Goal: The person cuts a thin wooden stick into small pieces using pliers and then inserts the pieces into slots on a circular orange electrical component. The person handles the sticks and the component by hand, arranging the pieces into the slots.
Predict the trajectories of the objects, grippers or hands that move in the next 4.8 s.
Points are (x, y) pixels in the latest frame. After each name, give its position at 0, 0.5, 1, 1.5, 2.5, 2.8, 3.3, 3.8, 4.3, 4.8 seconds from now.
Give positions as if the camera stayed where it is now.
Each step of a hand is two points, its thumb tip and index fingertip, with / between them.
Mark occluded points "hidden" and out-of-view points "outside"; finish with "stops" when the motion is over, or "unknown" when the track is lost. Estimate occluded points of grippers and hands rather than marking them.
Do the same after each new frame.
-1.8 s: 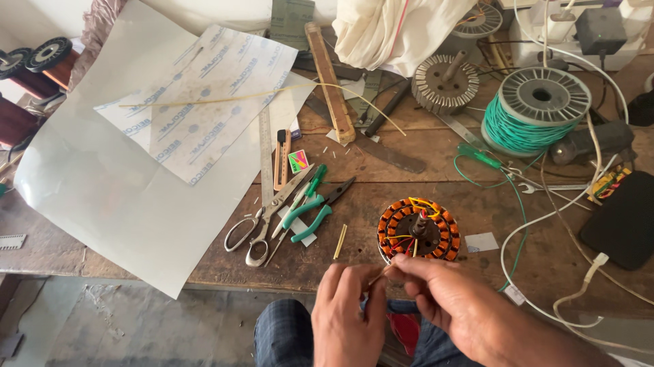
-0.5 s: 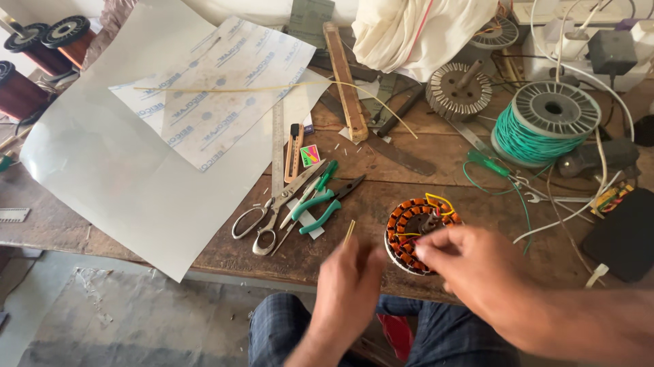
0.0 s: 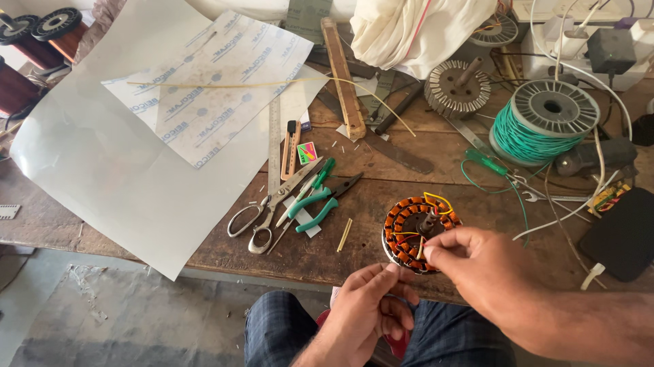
left hand: (388, 264)/(407, 279) (365, 241)/(370, 253) (391, 283)/(391, 250) (355, 245)/(352, 243) (399, 310)/(394, 302) (402, 261)/(378, 239) (394, 228)/(392, 215) (442, 234)/(431, 217) (422, 221)/(421, 200) (371, 252)/(386, 234)
right hand: (422, 246)/(423, 250) (425, 254)/(427, 262) (427, 255)/(430, 265) (428, 258)/(431, 268) (424, 250)/(424, 258) (430, 255)/(432, 265) (424, 259)/(426, 266) (425, 258)/(427, 266) (415, 252)/(416, 259) (410, 246)/(412, 254)

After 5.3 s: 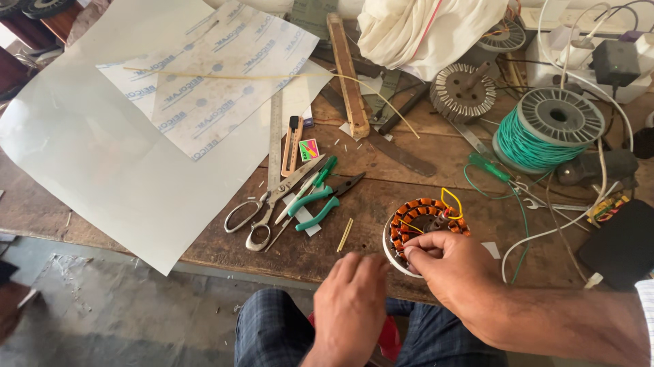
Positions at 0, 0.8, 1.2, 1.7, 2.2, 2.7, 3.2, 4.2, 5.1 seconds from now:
left hand: (382, 270)/(379, 264) (384, 262)/(387, 243) (389, 248)/(387, 242) (392, 238)/(386, 237) (394, 238)/(389, 234) (395, 237)/(389, 231) (396, 252)/(395, 244) (397, 248)/(390, 244) (398, 250)/(390, 246)

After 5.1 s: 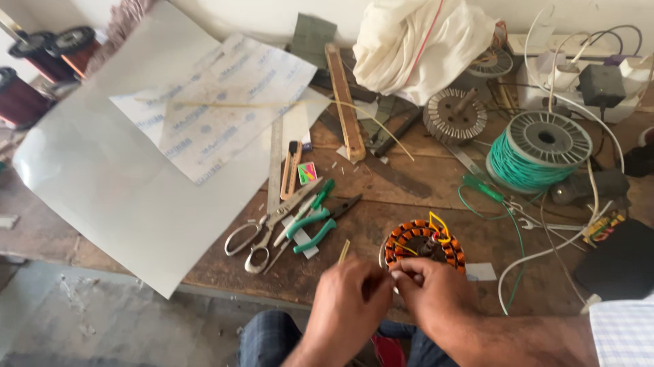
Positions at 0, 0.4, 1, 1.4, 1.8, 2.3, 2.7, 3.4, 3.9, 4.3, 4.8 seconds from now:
left hand: (384, 277)/(377, 273) (379, 264)/(374, 260) (383, 281)/(380, 274) (385, 279)/(379, 275) (384, 272)/(379, 270) (382, 266)/(378, 258) (384, 288)/(379, 280) (386, 276)/(377, 274) (387, 272)/(380, 268) (387, 275)/(377, 272) (387, 273)/(382, 265)

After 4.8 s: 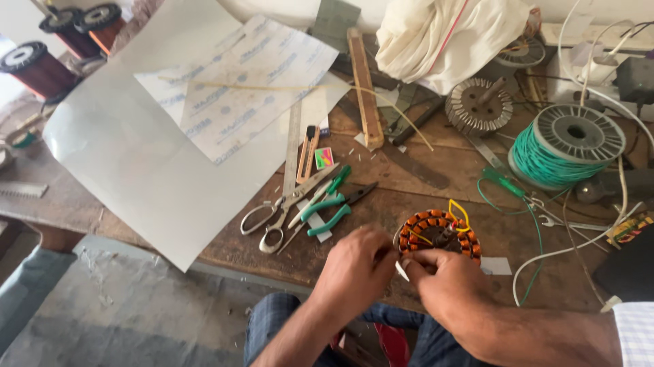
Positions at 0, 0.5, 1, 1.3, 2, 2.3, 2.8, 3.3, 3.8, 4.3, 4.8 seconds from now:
large metal scissors: (283, 206) (283, 206) (284, 208) (269, 218) (360, 317) (357, 318) (357, 317) (359, 319) (290, 268) (258, 209) (258, 209)
left hand: (398, 261)/(394, 253) (353, 250)/(351, 242) (266, 239)/(256, 237) (258, 259)/(242, 264) outside/(333, 356) outside/(333, 358) outside/(329, 362) outside (293, 328)/(287, 318) (334, 266)/(336, 249) (401, 271)/(399, 269)

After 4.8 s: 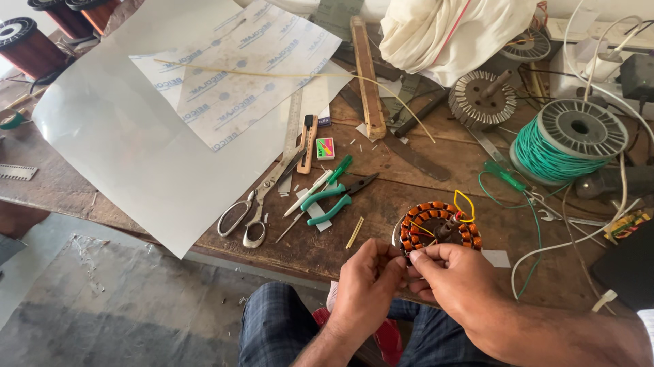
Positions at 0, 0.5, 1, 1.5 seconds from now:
left hand: (401, 260)/(400, 258) (400, 257)/(394, 258) (401, 255)/(401, 257) (425, 240)/(427, 209)
right hand: (415, 253)/(410, 262) (415, 252)/(411, 264) (415, 251)/(411, 265) (460, 266)/(452, 274)

